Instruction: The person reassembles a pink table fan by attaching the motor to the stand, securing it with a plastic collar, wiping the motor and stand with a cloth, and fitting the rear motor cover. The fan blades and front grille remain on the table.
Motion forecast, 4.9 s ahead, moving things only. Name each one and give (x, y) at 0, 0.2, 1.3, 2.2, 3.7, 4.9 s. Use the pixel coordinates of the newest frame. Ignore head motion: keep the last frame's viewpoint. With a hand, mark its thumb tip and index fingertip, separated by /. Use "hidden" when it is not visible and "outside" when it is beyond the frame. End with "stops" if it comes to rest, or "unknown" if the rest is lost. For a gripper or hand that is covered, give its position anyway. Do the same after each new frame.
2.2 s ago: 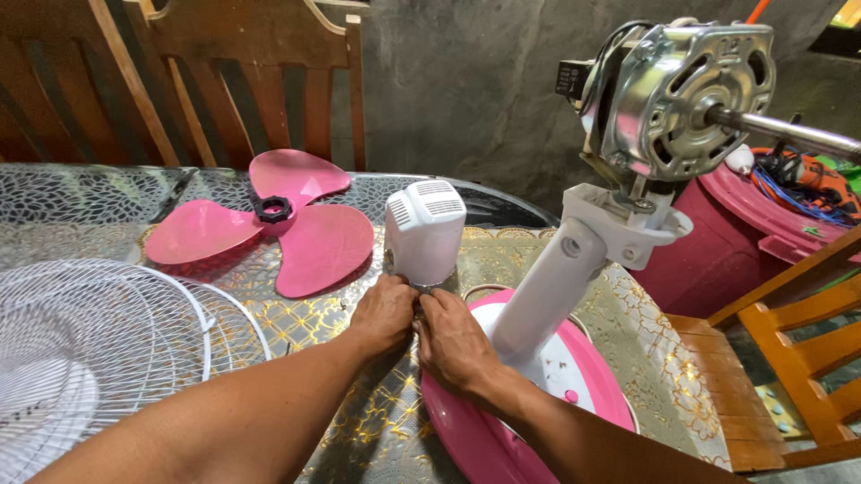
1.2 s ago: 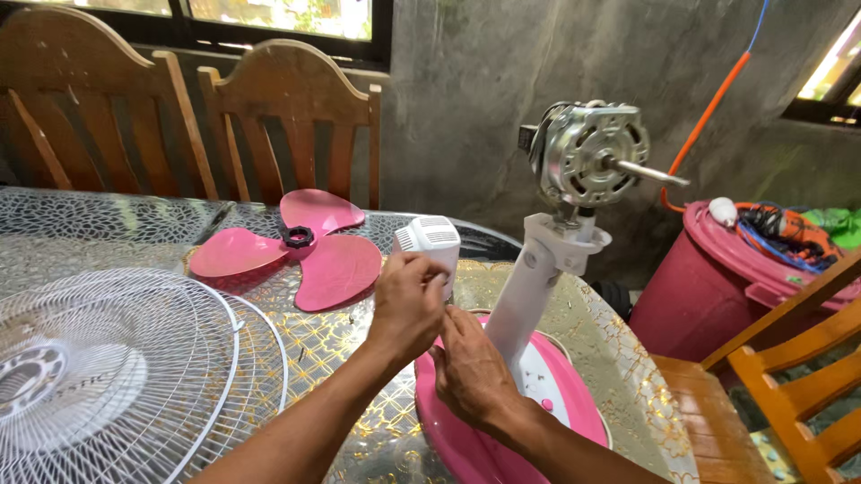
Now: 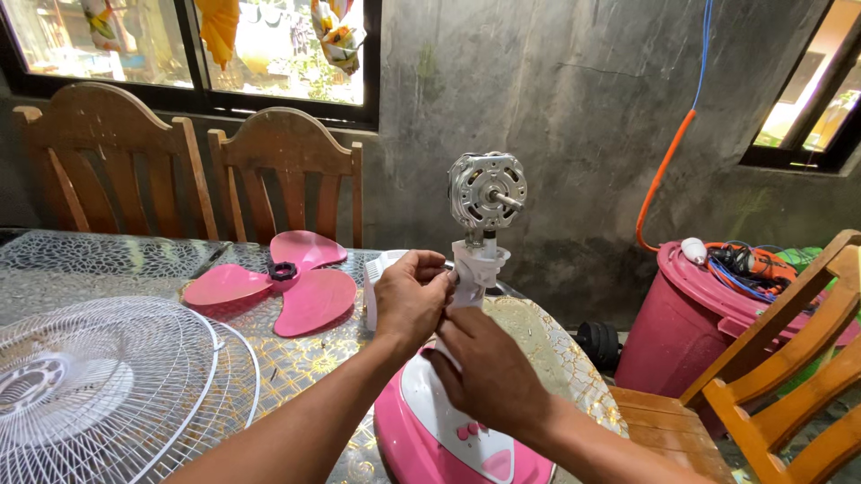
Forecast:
pink and white fan stand with motor: (467, 296) (470, 286) (470, 309) (450, 303) (450, 304) (440, 303)
left hand: (451, 273)/(446, 264) (453, 278)/(447, 268) (473, 287)/(448, 265) (455, 287)/(441, 255) (479, 274)/(462, 264) (436, 280)/(444, 261)
right hand: (426, 361)/(434, 333) (442, 340)/(444, 310) (476, 291)/(515, 250) (474, 289)/(482, 252) (488, 261)/(477, 266) (476, 281)/(450, 254)

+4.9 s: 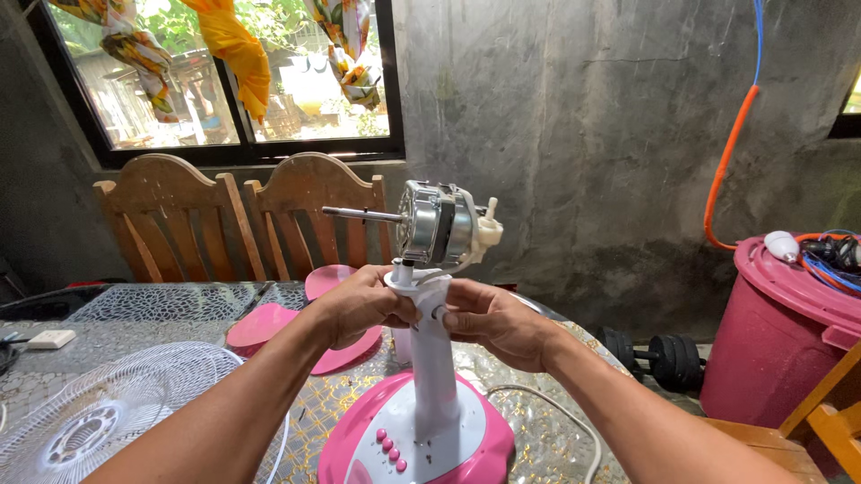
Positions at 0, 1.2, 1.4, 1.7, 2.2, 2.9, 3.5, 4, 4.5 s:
left hand: (416, 315)/(428, 293) (430, 299)/(435, 284) (430, 297)/(434, 284) (428, 296)/(432, 283) (425, 279)/(430, 279) (427, 274)/(427, 275) (428, 274)/(429, 277) (419, 283)/(425, 281) (420, 289)/(423, 277)
right hand: (447, 318)/(429, 287) (423, 333)/(445, 305) (431, 319)/(445, 316) (436, 316)/(451, 312) (436, 315)/(451, 311) (437, 310)/(447, 305) (437, 304)/(449, 306) (435, 309)/(431, 313) (433, 310)/(432, 312)

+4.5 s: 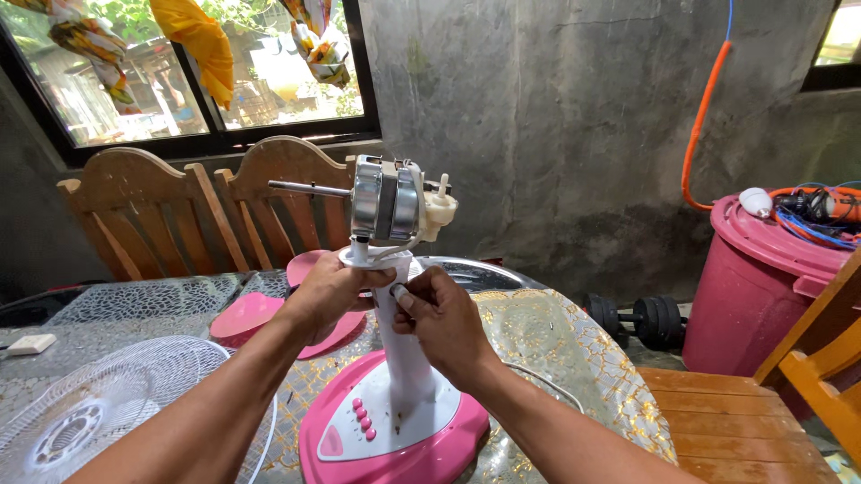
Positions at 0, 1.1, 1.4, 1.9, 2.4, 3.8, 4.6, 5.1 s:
small white locking knob: (398, 292) (408, 292) (408, 294) (408, 293) (409, 294) (415, 291) (415, 289) (414, 313)
left hand: (390, 272)/(395, 260) (389, 280)/(398, 277) (331, 247)/(385, 261) (353, 203)/(388, 237) (350, 215)/(390, 238) (374, 219)/(391, 235) (374, 214)/(392, 231) (380, 219)/(391, 242)
right hand: (403, 292)/(403, 295) (397, 296)/(405, 291) (394, 297)/(404, 293) (412, 279)/(413, 295) (435, 243)/(409, 284) (417, 293)/(421, 298) (403, 289)/(412, 283) (407, 320)/(429, 319)

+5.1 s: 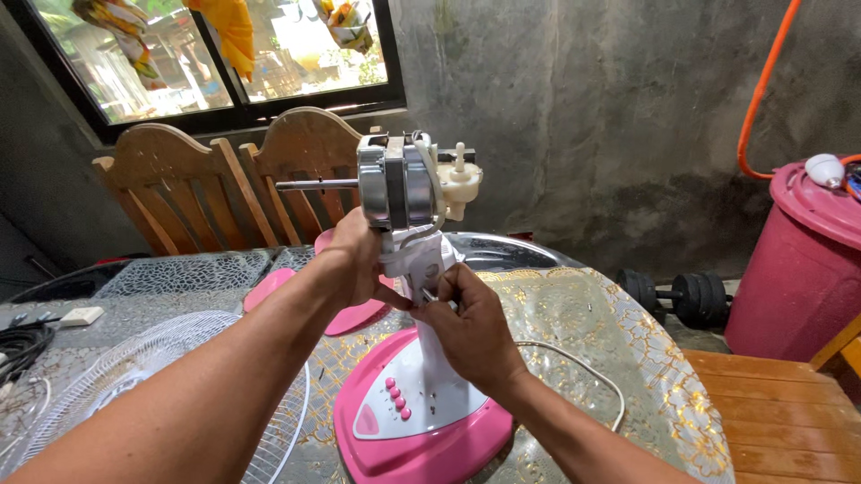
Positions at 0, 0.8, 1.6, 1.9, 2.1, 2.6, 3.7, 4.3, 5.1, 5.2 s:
pink and white fan stand with motor: (422, 298) (434, 318) (442, 317) (444, 313) (442, 307) (442, 305) (447, 310) (443, 310) stops
small white locking knob: (430, 297) (462, 303) (469, 323) (469, 315) (469, 306) (466, 305) (466, 292) (449, 280) stops
left hand: (393, 195)/(407, 220) (391, 200)/(422, 230) (406, 210)/(432, 239) (414, 209)/(433, 236) (409, 202)/(432, 234) (405, 198)/(426, 234) (410, 192)/(425, 234) (406, 201)/(428, 239) (409, 203)/(435, 233) (411, 205)/(434, 234)
right hand: (423, 304)/(445, 304) (460, 309)/(444, 292) (468, 328)/(449, 310) (469, 323)/(451, 305) (468, 311)/(451, 296) (468, 308)/(451, 297) (469, 293)/(453, 285) (448, 282)/(453, 263) (444, 280)/(453, 278) (446, 284)/(459, 272)

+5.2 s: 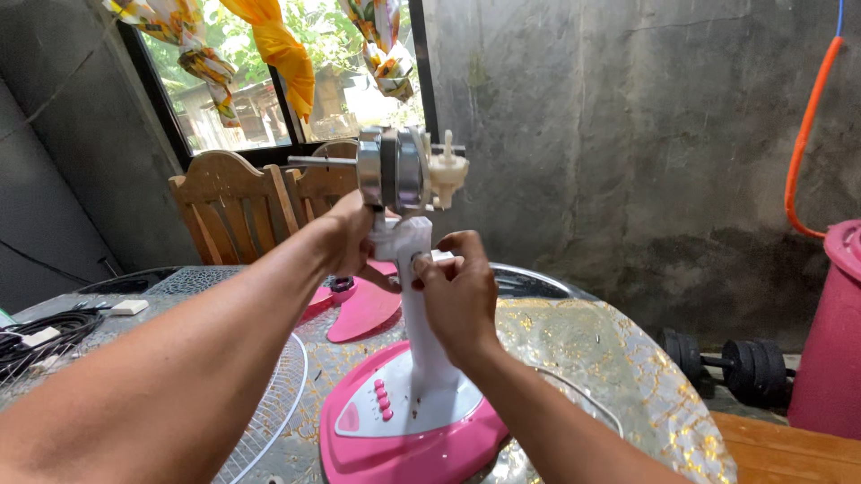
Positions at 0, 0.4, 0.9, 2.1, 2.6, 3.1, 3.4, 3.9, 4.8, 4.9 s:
pink and white fan stand with motor: (414, 298) (406, 296) (400, 295) stops
right hand: (419, 262)/(434, 253) (413, 273)/(425, 266) (411, 273)/(420, 260) (399, 274)/(414, 257) (415, 257)/(409, 289) (402, 265)/(422, 275) (416, 253)/(402, 290) (407, 254)/(417, 288) (408, 245)/(414, 290) (412, 244)/(409, 293)

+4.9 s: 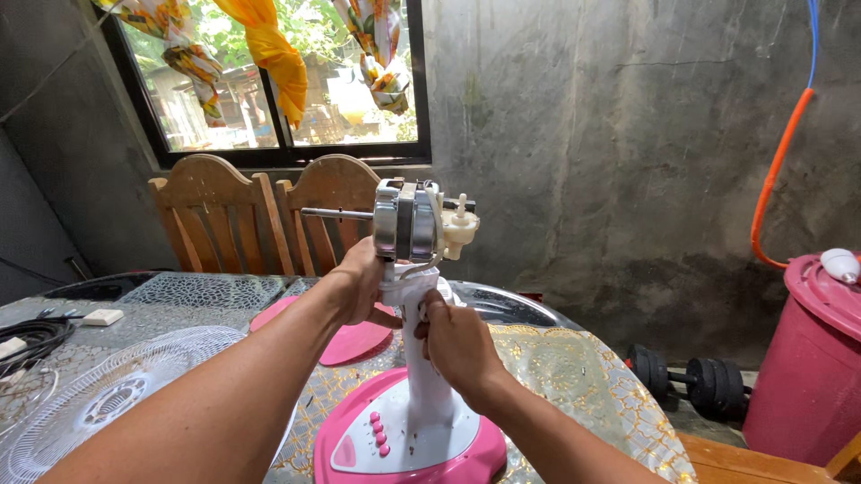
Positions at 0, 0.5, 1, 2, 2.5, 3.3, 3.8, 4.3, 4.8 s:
pink and white fan stand with motor: (414, 332) (411, 336) (406, 342) (390, 323) (396, 327) (409, 347) stops
small white locking knob: hidden hidden (426, 315) (408, 319) (409, 317) (436, 315) (451, 311) (438, 310) (434, 311)
left hand: (398, 229)/(425, 258) (397, 231)/(417, 254) (392, 226)/(412, 247) (380, 222)/(421, 254) (374, 219)/(431, 264) (375, 256)/(431, 285) (377, 264)/(427, 290) (387, 270)/(408, 309) (382, 276)/(397, 321)
right hand: (431, 294)/(425, 339) (413, 327)/(428, 309) (430, 304)/(419, 345) (373, 325)/(413, 315) (384, 323)/(412, 297) (406, 337)/(410, 302) (435, 322)/(434, 293) (432, 295)/(432, 324) (437, 290)/(431, 323)

